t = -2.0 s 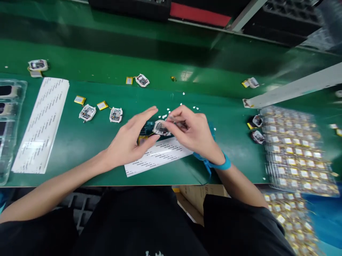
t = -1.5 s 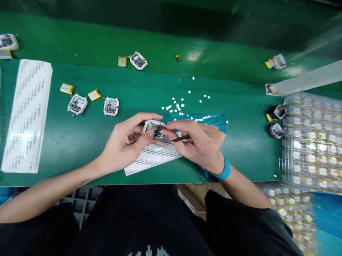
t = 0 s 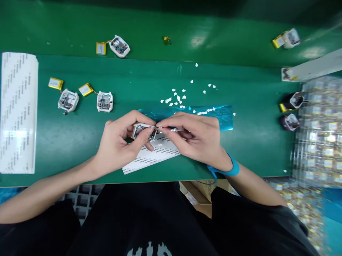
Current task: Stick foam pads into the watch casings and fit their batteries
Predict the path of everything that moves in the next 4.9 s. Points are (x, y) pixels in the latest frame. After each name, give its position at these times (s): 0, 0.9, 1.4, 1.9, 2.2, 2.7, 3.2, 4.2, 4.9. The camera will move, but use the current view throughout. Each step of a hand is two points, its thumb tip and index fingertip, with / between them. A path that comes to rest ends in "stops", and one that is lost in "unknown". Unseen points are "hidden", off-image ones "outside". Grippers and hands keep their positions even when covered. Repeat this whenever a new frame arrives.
white watch casing with yellow battery: (144, 132) (147, 133) (148, 134) (147, 135) (152, 140) (166, 166) (163, 154) (152, 132) (156, 133)
metal tweezers: (174, 130) (166, 134) (164, 147) (180, 140) (177, 123) (292, 114) (224, 139) (241, 111) (198, 119)
small white foam pad: hidden hidden hidden hidden hidden hidden hidden (170, 128) (150, 134)
left hand: (156, 132)/(155, 130) (154, 131)/(156, 128) (154, 134)/(150, 127) (155, 133)/(144, 135) (158, 141)/(150, 131) (167, 165)/(170, 163) (162, 154)/(170, 149) (157, 135)/(168, 124) (160, 145)/(166, 118)
right hand: (161, 129)/(157, 130) (175, 121)/(155, 117) (168, 130)/(154, 127) (159, 131)/(149, 129) (151, 134)/(157, 134) (324, 98)/(236, 119) (212, 135)/(208, 144) (234, 98)/(211, 115) (184, 113)/(174, 125)

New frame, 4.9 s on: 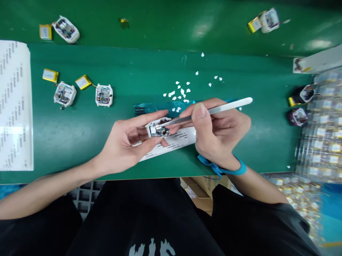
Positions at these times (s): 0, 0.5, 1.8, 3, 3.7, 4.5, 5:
white watch casing with yellow battery: (159, 128) (157, 129) hidden hidden (118, 83) (139, 106) (142, 108)
metal tweezers: (207, 112) (209, 122) (195, 133) (192, 126) (218, 126) (183, 147) (183, 150)
left hand: (163, 141)/(170, 112) (157, 131)/(169, 115) (147, 131)/(153, 133) (144, 130)/(151, 130) (123, 87)/(128, 94) (148, 107)/(130, 116) (151, 110)/(139, 114)
right hand: (191, 106)/(179, 119) (191, 118)/(178, 124) (177, 132)/(168, 131) (173, 125)/(164, 122) (190, 116)/(195, 107) (170, 136)/(163, 135) (169, 140)/(160, 137)

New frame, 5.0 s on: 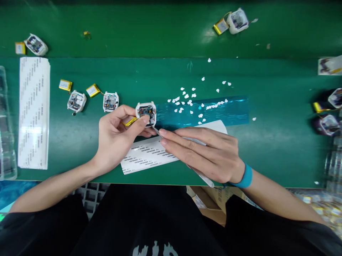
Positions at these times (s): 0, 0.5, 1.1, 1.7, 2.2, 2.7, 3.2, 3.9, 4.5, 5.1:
white watch casing with yellow battery: (146, 114) (148, 114) (143, 100) outside stops
white watch casing with yellow battery: (238, 21) (238, 21) (238, 21) (238, 21) (238, 21) (207, 20) (161, 119) (154, 131) (156, 137) (157, 143)
metal tweezers: (185, 158) (193, 156) (195, 154) (198, 151) (193, 145) (188, 139) (183, 133) (175, 156) (189, 147) (183, 164)
left hand: (153, 117)/(141, 121) (155, 116)/(148, 110) (149, 107)/(139, 87) (143, 110)/(142, 92) (141, 106)/(141, 101) (152, 101)/(153, 89) (169, 117)/(173, 107) (159, 127)/(167, 126) (164, 134)/(168, 132) (165, 140)/(170, 138)
right hand: (171, 147)/(162, 144) (176, 143)/(164, 144) (175, 143)/(168, 142) (180, 138)/(169, 136) (224, 76)/(205, 73) (197, 32)/(205, 29) (169, 125)/(167, 102) (172, 135)/(160, 130) (174, 130)/(166, 130) (177, 138)/(166, 129)

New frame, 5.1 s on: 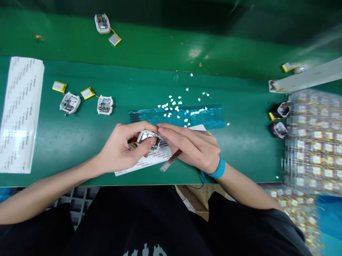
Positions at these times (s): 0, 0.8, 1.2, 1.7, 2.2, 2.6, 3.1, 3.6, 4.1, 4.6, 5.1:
white watch casing with yellow battery: (149, 139) (148, 135) (149, 135) (147, 141) (157, 144) (160, 149) (163, 154) (165, 158) (154, 136) (155, 135) (154, 133)
metal tweezers: (171, 161) (176, 137) (170, 155) (166, 168) (188, 141) (218, 138) (211, 134) (217, 129) (203, 128) (206, 135) (198, 137)
left hand: (155, 139)/(160, 138) (152, 135)/(155, 127) (152, 136)/(152, 127) (151, 138)/(151, 141) (160, 145)/(162, 142) (162, 157)/(165, 158) (160, 158)/(165, 160) (159, 154)/(164, 156) (161, 145)/(169, 124) (160, 147)/(167, 125) (159, 143)/(163, 122)
right hand: (166, 138)/(157, 129) (179, 118)/(164, 109) (166, 137)/(158, 128) (165, 142)/(148, 135) (174, 130)/(170, 140) (204, 133)/(190, 136) (194, 130)/(186, 133) (204, 126)/(193, 130) (177, 121)/(167, 132) (178, 125)/(166, 135) (172, 131)/(160, 135)

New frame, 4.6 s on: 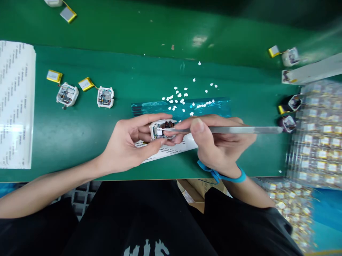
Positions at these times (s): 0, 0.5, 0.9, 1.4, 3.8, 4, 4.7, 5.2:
white watch casing with yellow battery: (163, 129) (160, 127) (161, 127) (159, 126) (145, 86) (159, 109) (152, 108) (150, 108)
metal tweezers: (222, 130) (211, 132) (210, 132) (224, 145) (209, 135) (207, 140) (201, 152) (189, 156)
left hand: (166, 142)/(174, 119) (165, 139)/(168, 116) (166, 139)/(170, 117) (155, 127)/(167, 116) (136, 105)/(141, 123) (152, 114)/(151, 130) (152, 110)/(152, 119) (154, 109)/(137, 114)
right hand: (188, 119)/(174, 129) (180, 125)/(168, 130) (178, 127)/(168, 129) (186, 130)/(174, 124) (189, 123)/(194, 115) unknown

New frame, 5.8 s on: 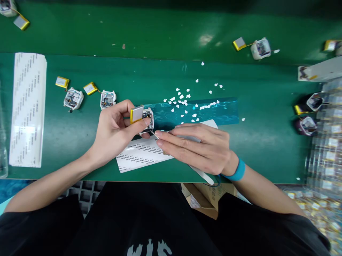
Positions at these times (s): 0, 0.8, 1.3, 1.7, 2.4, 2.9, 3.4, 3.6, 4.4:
white watch casing with yellow battery: (145, 119) (148, 117) (134, 89) (134, 74) (96, 29) stops
white watch casing with yellow battery: (261, 48) (261, 48) (261, 48) (261, 48) (242, 42) (172, 83) (142, 127) (143, 126) (143, 131)
metal tweezers: (183, 158) (191, 151) (194, 148) (196, 143) hidden hidden (173, 139) (173, 142) (175, 136)
left hand: (156, 120)/(136, 124) (157, 120)/(151, 111) (141, 97)/(132, 71) (133, 88)/(128, 85) (144, 117)/(145, 115) (145, 124)/(152, 94) (153, 126)/(154, 128) (153, 129)/(158, 119) (154, 131)/(157, 127)
right hand: (165, 147)/(158, 147) (168, 141)/(159, 138) (172, 136)/(163, 133) (173, 135)/(164, 131) (234, 41)/(248, 40) (176, 85)/(180, 75) (160, 125)/(161, 127) (157, 128)/(160, 127) (167, 122)/(156, 125)

